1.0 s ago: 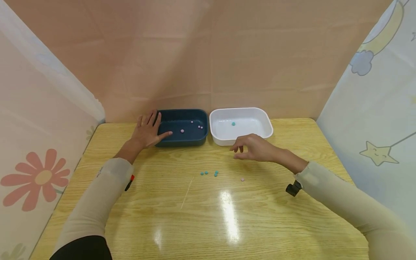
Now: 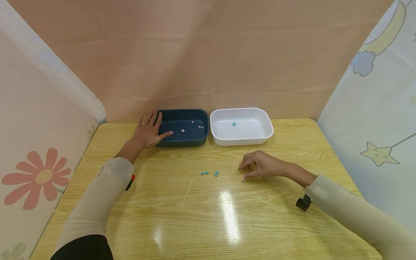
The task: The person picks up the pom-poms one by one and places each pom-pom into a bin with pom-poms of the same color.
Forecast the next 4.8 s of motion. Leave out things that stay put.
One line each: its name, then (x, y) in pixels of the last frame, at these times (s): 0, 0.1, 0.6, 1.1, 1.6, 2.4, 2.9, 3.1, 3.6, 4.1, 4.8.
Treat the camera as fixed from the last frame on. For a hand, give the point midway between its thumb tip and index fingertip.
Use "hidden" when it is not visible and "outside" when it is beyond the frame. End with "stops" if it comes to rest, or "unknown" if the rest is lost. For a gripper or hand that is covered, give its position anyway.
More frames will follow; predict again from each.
pink pom-pom: (243, 178) (243, 178) (243, 178) (243, 179) (242, 179) (240, 175) (237, 168) (235, 165) (229, 155) (221, 145) hidden
right hand: (245, 178) (245, 179) (246, 182) (246, 183) (246, 183) (244, 178) (240, 170) (239, 167) (232, 158) (225, 148) unknown

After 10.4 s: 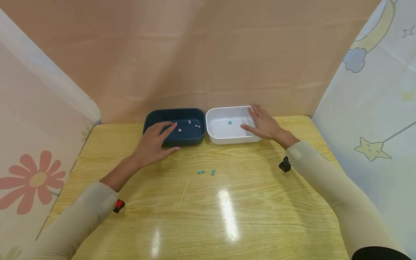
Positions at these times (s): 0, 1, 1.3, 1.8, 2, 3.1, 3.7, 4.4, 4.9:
teal pom-pom: (199, 173) (199, 173) (199, 173) (199, 172) (199, 172) (200, 163) (206, 148) (210, 129) (213, 122)
left hand: (179, 138) (197, 166) (199, 173) (202, 176) (202, 176) (203, 166) (208, 150) (212, 130) (215, 123)

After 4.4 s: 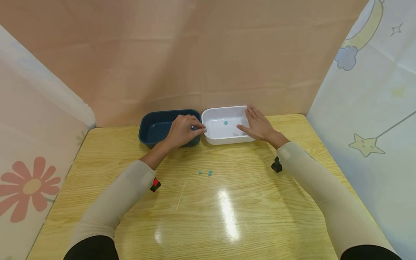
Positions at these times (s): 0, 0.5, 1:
teal pom-pom: (205, 129) (208, 122) (209, 117)
left hand: (208, 130) (211, 124) (212, 117)

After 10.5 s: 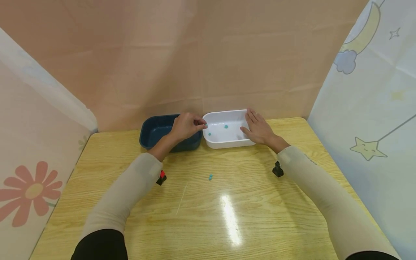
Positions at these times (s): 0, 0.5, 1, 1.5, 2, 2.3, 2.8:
teal pom-pom: (207, 125) (208, 120) (209, 119) (209, 118) (219, 128) stops

